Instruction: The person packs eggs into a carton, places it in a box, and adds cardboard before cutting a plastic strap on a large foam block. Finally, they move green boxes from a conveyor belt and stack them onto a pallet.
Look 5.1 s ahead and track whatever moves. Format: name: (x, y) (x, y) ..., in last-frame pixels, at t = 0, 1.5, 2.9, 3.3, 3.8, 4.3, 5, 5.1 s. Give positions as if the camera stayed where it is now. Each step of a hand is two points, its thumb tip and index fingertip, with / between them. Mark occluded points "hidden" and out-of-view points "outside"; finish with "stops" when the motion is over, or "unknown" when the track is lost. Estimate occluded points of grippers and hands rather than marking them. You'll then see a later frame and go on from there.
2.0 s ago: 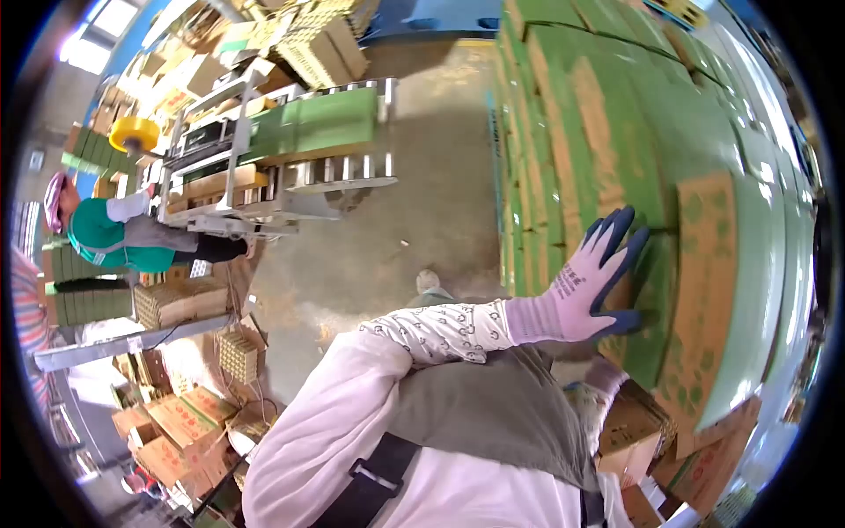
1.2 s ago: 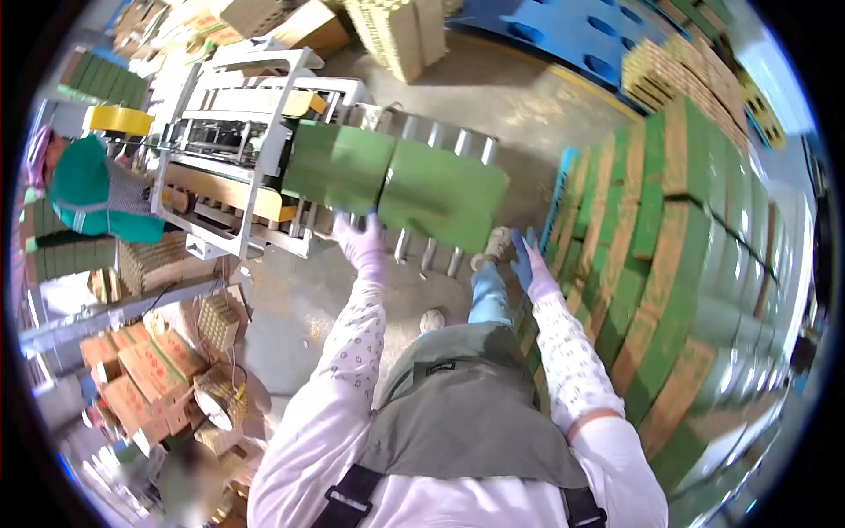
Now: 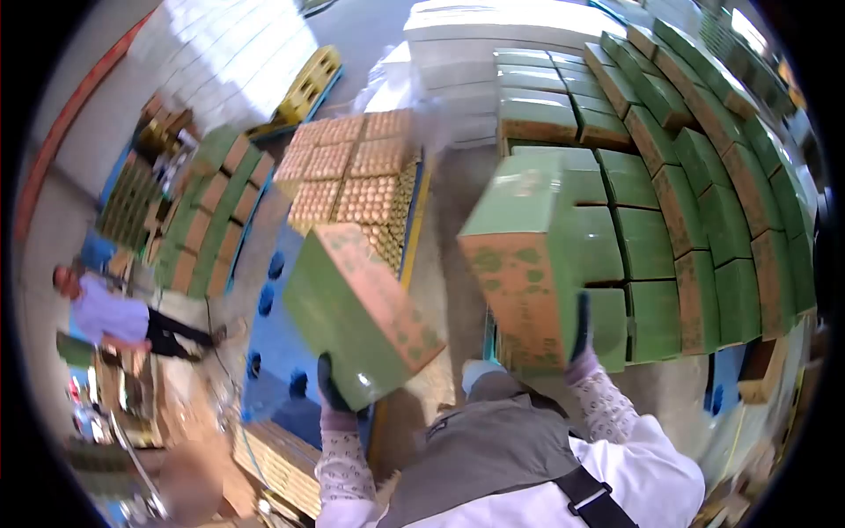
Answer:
green carton box: (522, 257) hidden hidden (563, 48) stops
green carton box: (357, 314) (544, 42) hidden (519, 42) stops
green carton box: hidden hidden (705, 375) (539, 70) (527, 75) (530, 80) hidden hidden
green carton box: hidden hidden (623, 504) (687, 401) (586, 58) (574, 69) hidden hidden
left hand: (322, 360)/(344, 341) (511, 39)/(517, 47) (713, 316)/(712, 317) (534, 72)/(541, 76) (482, 78)/(484, 77) (504, 58)/(512, 63) (709, 424)/(730, 422) (675, 480)/(693, 476)
right hand: (583, 298)/(547, 294) (571, 59)/(573, 65) (622, 497)/(625, 486) (656, 441)/(655, 431) (614, 73)/(612, 77) (597, 82)/(611, 80) (605, 519)/outside outside

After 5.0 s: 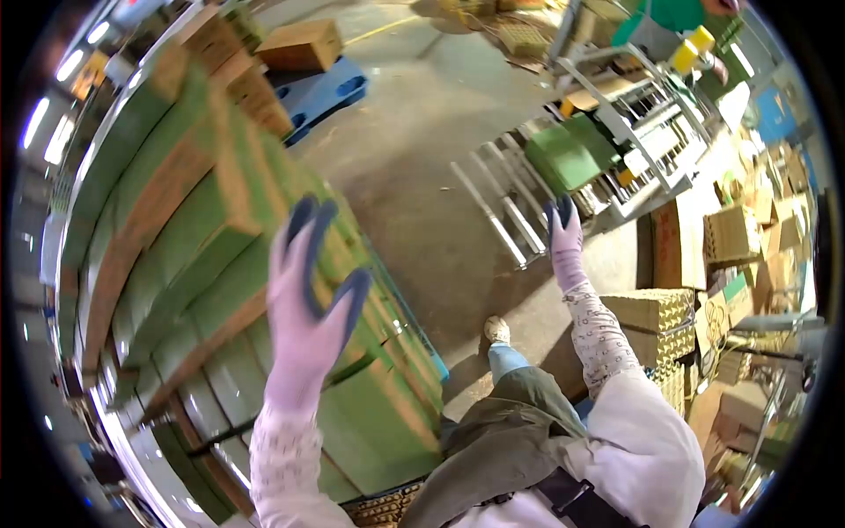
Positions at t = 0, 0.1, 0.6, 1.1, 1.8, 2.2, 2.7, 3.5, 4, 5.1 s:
green carton box: (568, 156) (568, 156) (546, 175) (496, 263) (229, 527) (226, 514) (224, 503) hidden hidden (219, 503)
green carton box: hidden hidden (598, 135) (572, 155) (170, 405) (187, 434) (184, 436) hidden hidden (177, 461)
green carton box: hidden hidden hidden hidden hidden hidden hidden (563, 155) (542, 155) (279, 489)
green carton box: hidden hidden hidden hidden hidden hidden hidden (599, 128) (585, 131) (219, 445)
left hand: (346, 283)/(317, 222) (463, 182)/(442, 145) (495, 159)/(483, 159) (442, 329)/(444, 319) outside outside outside/(227, 513) (359, 356)/(309, 345) (500, 172)/(487, 175) (322, 516)/(321, 517)
right hand: (549, 211)/(560, 197) (588, 210)/(588, 205) (621, 187)/(610, 193) (569, 177)/(556, 175) (166, 415)/(167, 405) (169, 432)/(168, 415) (165, 433)/(157, 416) (556, 227)/(562, 211) (601, 154)/(586, 163) (204, 409)/(207, 399)

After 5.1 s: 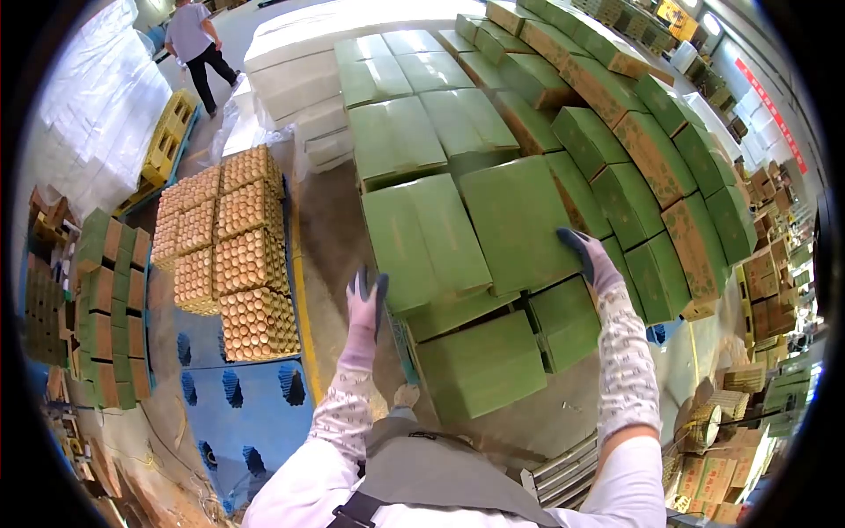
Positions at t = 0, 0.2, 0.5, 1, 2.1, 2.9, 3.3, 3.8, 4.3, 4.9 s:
green carton box: (425, 242) (429, 236) (428, 225) stops
green carton box: (522, 224) (511, 214) (506, 200) stops
green carton box: hidden hidden hidden (626, 509) (596, 444) (480, 375) (480, 363) stops
green carton box: hidden hidden hidden hidden (596, 484) (558, 315) (559, 319) (564, 325) stops
left hand: (383, 278)/(367, 266) (382, 234)/(392, 231) (381, 226)/(394, 223) (617, 426)/(629, 393) (550, 464)/(539, 434) (444, 389)/(446, 374) (439, 384)/(448, 371) (407, 401)/(410, 387) (588, 463)/(583, 446) (599, 481)/(608, 449)
right hand: (569, 238)/(563, 235) (548, 213)/(551, 214) (549, 201)/(561, 199) (551, 480)/(565, 473) (561, 508)/(585, 500) (597, 334)/(593, 326) (603, 338)/(596, 328) (594, 450)/(612, 437) outside outside/(600, 517)

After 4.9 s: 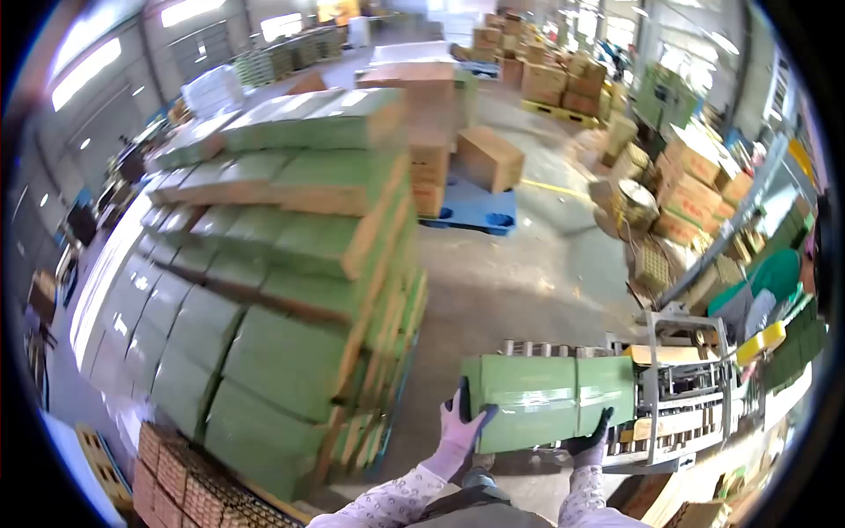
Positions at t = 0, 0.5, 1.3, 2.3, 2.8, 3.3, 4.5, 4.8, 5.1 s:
green carton box: (526, 401) (86, 441) (78, 314) (102, 291) stops
green carton box: (605, 392) (178, 339) (114, 262) (127, 248) stops
green carton box: hidden hidden hidden hidden (601, 392) (601, 392) (537, 391) (473, 415) (202, 464)
green carton box: hidden hidden hidden hidden hidden hidden (608, 388) (572, 396) (279, 424)
left hand: (489, 415)/(459, 386) (132, 471)/(102, 432) (84, 342)/(87, 338) (90, 324)/(98, 323) (227, 461)/(234, 457) outside/(424, 525) (510, 386)/(499, 383) (423, 449)/(396, 420) (181, 514)/(149, 471)
right hand: (607, 415)/(592, 402) (221, 396)/(214, 358) (112, 261)/(125, 262) (118, 268)/(126, 266) outside outside (604, 406)/(596, 403) (573, 427)/(557, 416) (328, 477)/(309, 437)

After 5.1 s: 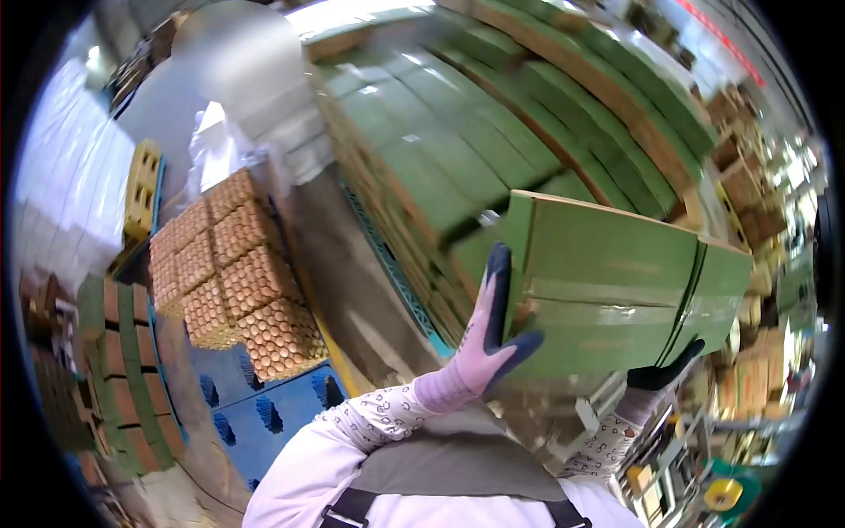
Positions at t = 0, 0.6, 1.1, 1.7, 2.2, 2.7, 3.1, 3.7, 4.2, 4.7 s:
green carton box: (601, 288) (320, 62) (349, 45) stops
green carton box: (713, 301) (410, 23) (415, 26) stops
green carton box: hidden hidden hidden hidden (678, 405) (689, 385) (727, 333) (404, 51) (368, 62) (385, 75)
green carton box: hidden hidden hidden hidden (694, 431) (665, 421) (691, 399) (531, 56) (452, 56) (452, 56)
left hand: (533, 336)/(503, 254) (284, 86)/(284, 82) (318, 46)/(322, 48) (328, 175)/(329, 174) (484, 382)/(478, 381) (633, 365)/(626, 367) (650, 367)/(648, 333) (338, 135)/(336, 119) (339, 80)/(336, 79) (372, 209)/(380, 208)
right hand: (696, 346)/(685, 316) (413, 33)/(409, 45) (415, 27)/(425, 48) (491, 121)/(482, 130) (625, 394)/(614, 381) (652, 440)/(647, 434) (677, 418)/(668, 410) (558, 60)/(546, 59) (485, 146)/(482, 145) (629, 295)/(641, 288)

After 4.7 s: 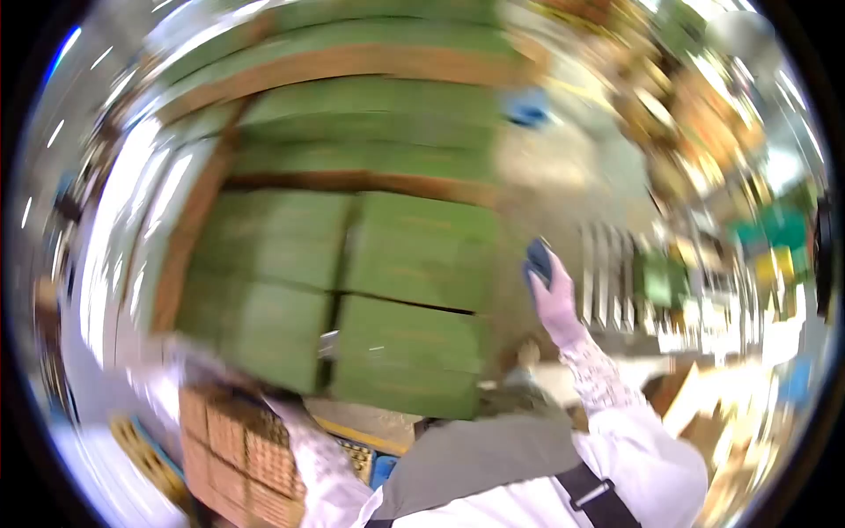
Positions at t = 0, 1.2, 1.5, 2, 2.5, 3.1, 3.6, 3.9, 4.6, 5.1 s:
green carton box: (660, 280) (653, 247) (502, 338) (201, 325) (221, 300) hidden hidden hidden (218, 291) (218, 291)
green carton box: hidden (670, 258) (582, 171) (268, 177) (262, 177) hidden hidden hidden (257, 171) (257, 171)
green carton box: hidden hidden hidden hidden hidden (655, 267) (643, 254) (648, 251) (411, 391) (287, 353)
green carton box: hidden hidden hidden hidden hidden (690, 273) (664, 275) (662, 274) (411, 170) (340, 176)
left hand: (264, 388)/(269, 373) (591, 281)/(565, 265) (426, 426)/(390, 402) (205, 360)/(201, 343) (205, 356)/(208, 339) (231, 308)/(205, 303) (597, 252)/(583, 253) (604, 257)/(592, 258) (373, 460)/(351, 435) (292, 390)/(286, 373)
right hand: (530, 274)/(539, 248) (673, 281)/(660, 278) (621, 202)/(595, 188) (277, 168)/(313, 166) (321, 180)/(321, 191) (677, 309)/(670, 309) (676, 298)/(665, 301) (672, 292)/(667, 288) (501, 166)/(475, 163) (371, 188)/(392, 171)

